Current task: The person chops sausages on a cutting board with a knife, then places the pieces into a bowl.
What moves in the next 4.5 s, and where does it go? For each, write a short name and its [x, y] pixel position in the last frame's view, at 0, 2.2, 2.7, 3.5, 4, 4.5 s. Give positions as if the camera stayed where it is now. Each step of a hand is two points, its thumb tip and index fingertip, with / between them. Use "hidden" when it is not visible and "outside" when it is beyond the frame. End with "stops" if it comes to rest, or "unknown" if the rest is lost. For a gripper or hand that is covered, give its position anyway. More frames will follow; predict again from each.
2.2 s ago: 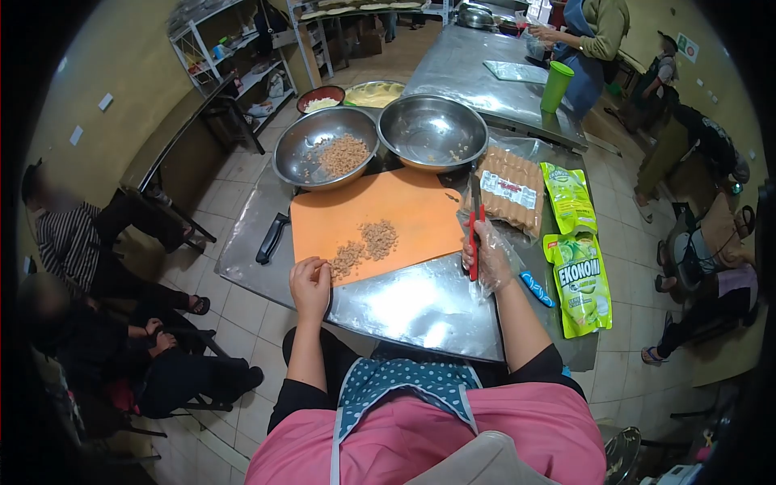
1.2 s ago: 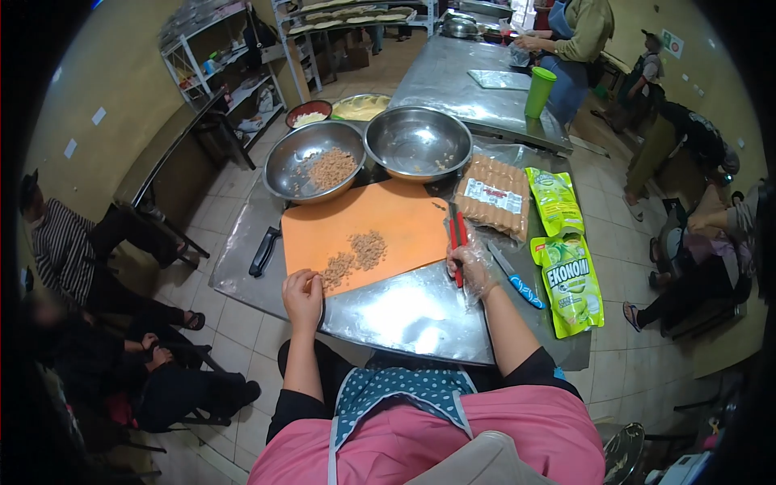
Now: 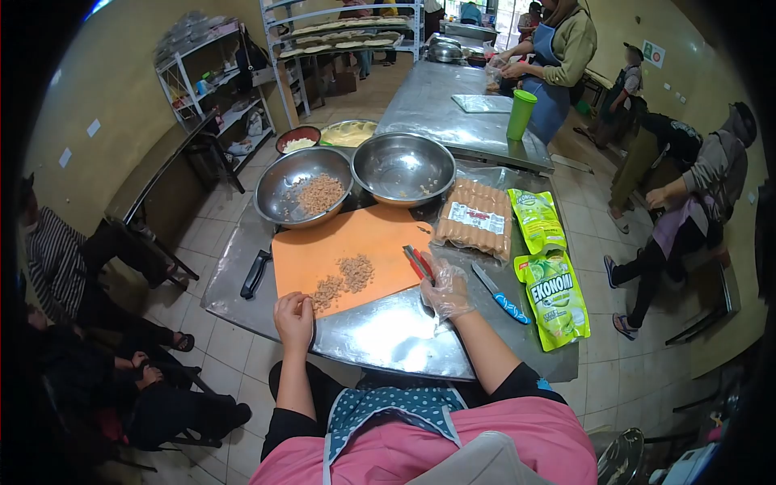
steel mixing bowl with chopped sausage: [303, 187] [303, 187] [303, 187] [303, 188] [291, 218] [311, 272]
large pile of chopped sausage: [320, 194] [320, 194] [320, 194] [318, 197] [303, 217] [317, 269]
right hand: [426, 281]/[424, 254] [365, 403]/[323, 371] [403, 228]/[402, 183] [331, 229]/[330, 221] [344, 265]/[336, 265] [360, 339]/[344, 307]

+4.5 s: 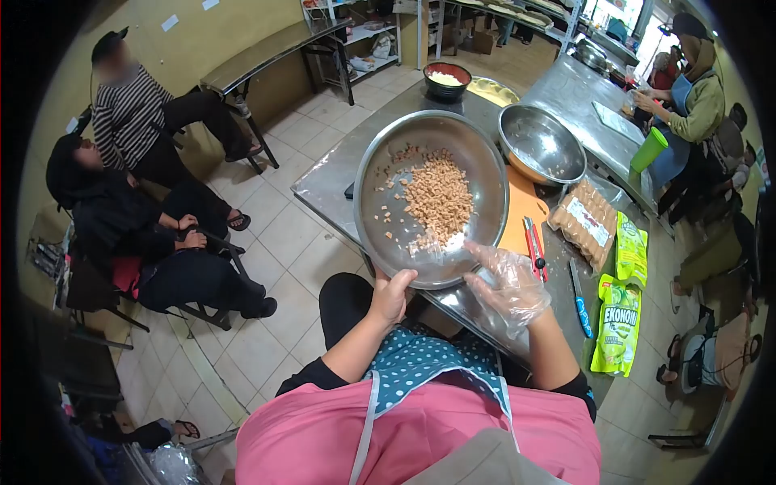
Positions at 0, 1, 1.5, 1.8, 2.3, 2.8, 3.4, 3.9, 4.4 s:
steel mixing bowl with chopped sausage: [430, 199] [456, 226] [413, 208] [448, 224] [466, 236] [475, 243] [469, 239] [462, 228] [453, 224]
small clear plastic cup: hidden [515, 267] [572, 261] [572, 255] stops
large pile of chopped sausage: [438, 199] [464, 231] [426, 212] [458, 227] [463, 265] [463, 291] [465, 288] [462, 275] [452, 268]
left hand: [410, 272]/[401, 247] [424, 295]/[417, 267] [392, 277]/[386, 256] [417, 294]/[408, 264] [429, 306]/[428, 275] [430, 307]/[431, 276] [425, 307]/[427, 275] [421, 300]/[418, 267] [420, 297]/[409, 262]
right hand: [471, 281]/[470, 244] [516, 271]/[514, 256] [581, 279]/[582, 265] [540, 256]/[541, 235] [457, 276]/[453, 255] [450, 278]/[445, 264] [449, 289]/[455, 282] [473, 253]/[471, 247] [457, 261]/[469, 237]

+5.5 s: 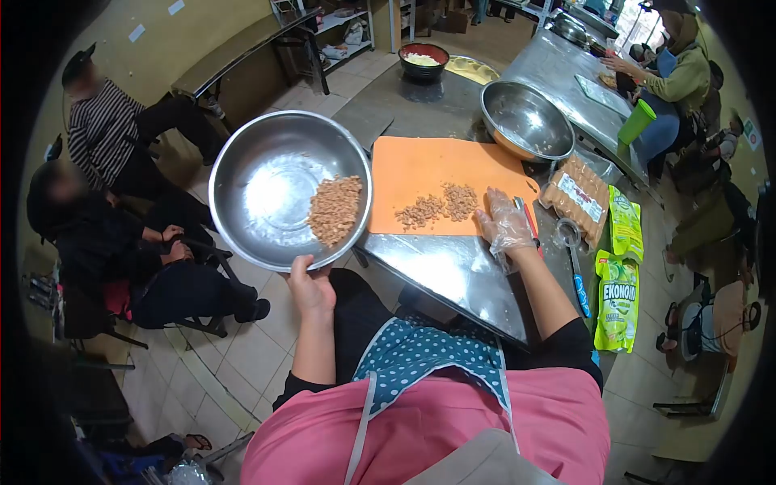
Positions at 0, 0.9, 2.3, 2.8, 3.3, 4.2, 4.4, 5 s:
steel mixing bowl with chopped sausage: [290, 190] [277, 190] [305, 183] [302, 185] [298, 186] [319, 184] stops
small pile of chopped sausage: [439, 207] [403, 212] stops
large pile of chopped sausage: [335, 210] [320, 206] [347, 208] [344, 210] [341, 212] [358, 217] stops
left hand: [309, 255]/[296, 239] [291, 252]/[283, 239] [310, 254]/[302, 237] unknown
right hand: [479, 212]/[491, 189] [405, 221]/[404, 200] [406, 204]/[414, 200] [411, 204]/[417, 202] stops

